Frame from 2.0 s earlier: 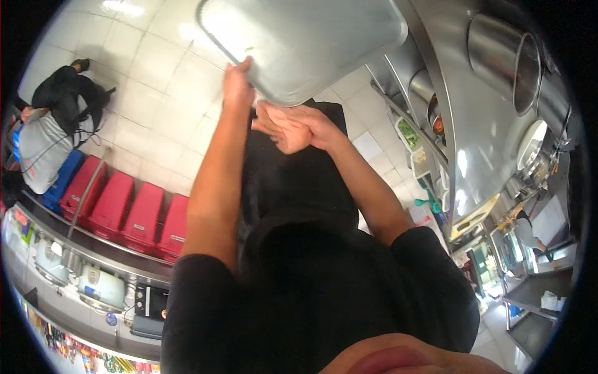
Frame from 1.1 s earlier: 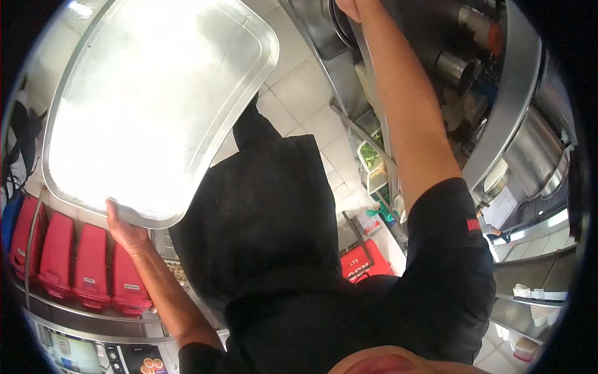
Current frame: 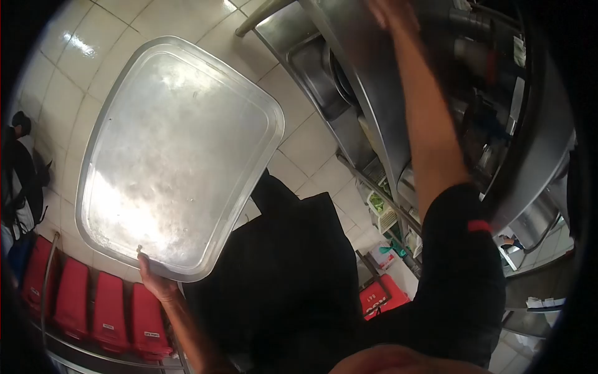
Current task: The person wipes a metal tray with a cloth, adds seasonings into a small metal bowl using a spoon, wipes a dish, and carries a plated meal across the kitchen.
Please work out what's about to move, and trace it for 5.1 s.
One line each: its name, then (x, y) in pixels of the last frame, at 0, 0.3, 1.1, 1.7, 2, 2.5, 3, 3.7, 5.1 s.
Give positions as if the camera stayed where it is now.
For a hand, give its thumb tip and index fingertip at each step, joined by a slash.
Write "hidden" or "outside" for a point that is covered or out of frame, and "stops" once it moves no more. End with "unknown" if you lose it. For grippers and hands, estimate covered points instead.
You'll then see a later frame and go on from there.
large rectangular metal tray: (173, 154) (174, 156) (176, 144) (175, 150) (178, 156) (183, 172) (267, 240) (426, 239) (433, 232)
small pink wiping cloth: (383, 11) (348, 54) hidden hidden (348, 60) (346, 202) (358, 241) (449, 266) (450, 239)
left hand: (139, 256)/(145, 241) (138, 256)/(143, 242) (139, 251)/(146, 237) (139, 254)/(145, 240) (140, 255)/(145, 240) (148, 276)/(151, 257) (192, 339)/(193, 319) (413, 258)/(404, 245) (424, 231)/(423, 214)
right hand: outside (349, 50)/(351, 34) outside outside (344, 54)/(338, 40) (348, 197)/(350, 187) (364, 235)/(362, 227) (450, 269)/(453, 260) (451, 241)/(454, 231)

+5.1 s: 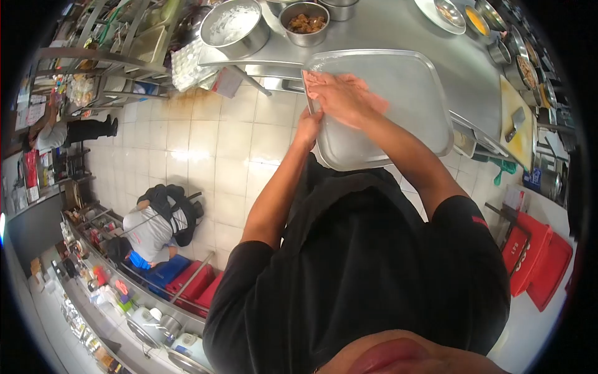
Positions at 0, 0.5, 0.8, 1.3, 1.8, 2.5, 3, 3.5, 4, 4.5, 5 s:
large rectangular metal tray: (378, 105) (383, 119) (415, 158) (461, 257) (478, 289) (456, 270) (470, 225) (411, 128) (390, 91) (385, 88) (400, 93)
small pink wiping cloth: (344, 93) (471, 168) hidden hidden hidden (465, 283) (494, 202) (521, 186) (374, 102) (421, 51) (452, 139)
left hand: (322, 111)/(323, 102) (321, 107)/(322, 102) (365, 119)/(366, 117) (376, 155)/(375, 149) (300, 184)/(297, 186) (432, 219)/(432, 208) (458, 223)/(463, 210) (352, 129)/(352, 118) (334, 115)/(333, 111) (340, 115)/(339, 113) (348, 111)/(349, 109)
right hand: (321, 96)/(312, 90) (485, 156)/(481, 152) (459, 200)/(452, 199) (460, 289)/(463, 286) (481, 285)/(484, 281) (460, 276)/(460, 274) (486, 219)/(485, 215) (548, 182)/(547, 162) (353, 112)/(350, 99) (414, 50)/(415, 42) (449, 127)/(451, 124)

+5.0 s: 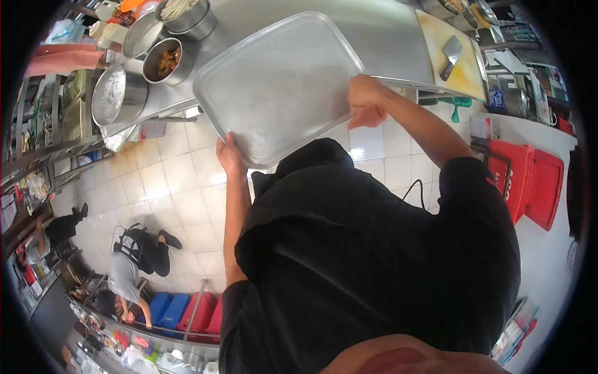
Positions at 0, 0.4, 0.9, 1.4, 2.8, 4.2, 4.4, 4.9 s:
large rectangular metal tray: (280, 87) (272, 86) (270, 86) (264, 93) (261, 78) (272, 82) (272, 86) (229, 139)
small pink wiping cloth: (365, 108) (320, 68) (229, 125) (304, 58) (257, 50) (323, 93) (379, 57) (320, 40)
left hand: (229, 134)/(232, 130) (225, 132)/(227, 128) (211, 135)/(223, 125) (213, 134)/(219, 132) (211, 124)/(218, 119) (213, 124)/(220, 122) (215, 125)/(220, 124) (198, 200)/(199, 196)
right hand: (352, 97)/(355, 93) (339, 42)/(335, 36) (228, 145)/(217, 123) (298, 66)/(294, 58) (248, 62)/(244, 45) (314, 110)/(305, 97) (368, 61)/(367, 57) (308, 40)/(304, 27)

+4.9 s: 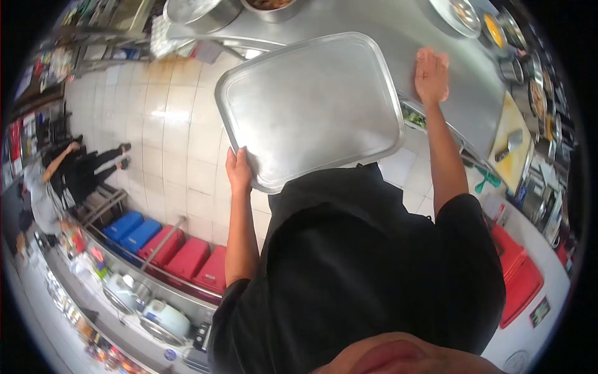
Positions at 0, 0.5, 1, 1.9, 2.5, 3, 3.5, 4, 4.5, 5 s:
large rectangular metal tray: (310, 108) (219, 154) (216, 159) (221, 134) (257, 85) (274, 64) outside stops
small pink wiping cloth: (432, 71) (331, 114) (323, 75) (250, 60) (228, 66) (389, 108) (336, 108) (307, 78) (193, 85) (147, 33)
left hand: (242, 149)/(244, 145) (196, 210)/(196, 205) (205, 203)/(206, 201) (210, 178)/(212, 177) (218, 113)/(221, 111) (245, 94)/(246, 93) (246, 74)/(241, 73) (223, 189)/(224, 188) (223, 199)/(226, 197) (136, 170)/(139, 169)
right hand: (424, 65)/(428, 52) (334, 113)/(330, 103) (321, 64)/(321, 66) (248, 61)/(246, 53) (232, 54)/(225, 49) (387, 105)/(385, 98) (347, 104)/(345, 93) (310, 73)/(303, 59) (197, 74)/(186, 64) (150, 36)/(145, 26)

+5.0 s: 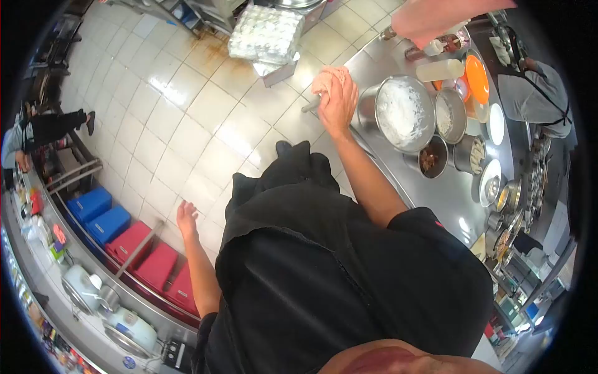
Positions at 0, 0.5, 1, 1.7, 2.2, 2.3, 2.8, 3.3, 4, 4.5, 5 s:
small pink wiping cloth: (331, 86) (355, 39) (306, 35) (383, 42) (380, 38) (381, 30) (364, 50) (361, 86) (359, 48) (355, 54) (352, 63)
left hand: (189, 206)/(186, 201) (193, 160)/(194, 158) (166, 81)/(168, 81) (190, 82)/(190, 85) (223, 48)/(221, 50) (228, 48)/(226, 50) (228, 49)/(224, 50) (233, 41)/(231, 42) (240, 41)/(234, 40) (244, 40)/(236, 40) unknown
right hand: (330, 93)/(335, 76) (349, 41)/(358, 32) (320, 33)/(322, 26) (383, 39)/(382, 38) (376, 36)/(381, 34) (378, 29)/(383, 26) (359, 50)/(366, 49) (360, 82)/(364, 85) (358, 48)/(364, 45) (354, 55)/(361, 50) unknown

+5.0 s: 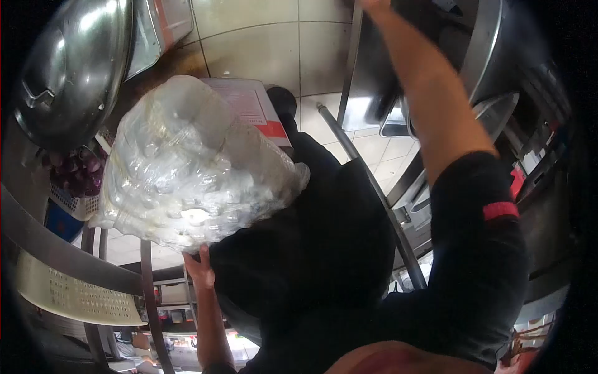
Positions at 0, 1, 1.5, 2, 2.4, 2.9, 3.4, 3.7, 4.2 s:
small pink wiping cloth: (369, 14) (383, 69) (366, 11) (346, 75) (334, 115) (342, 170) (342, 291) (366, 294) (358, 287)

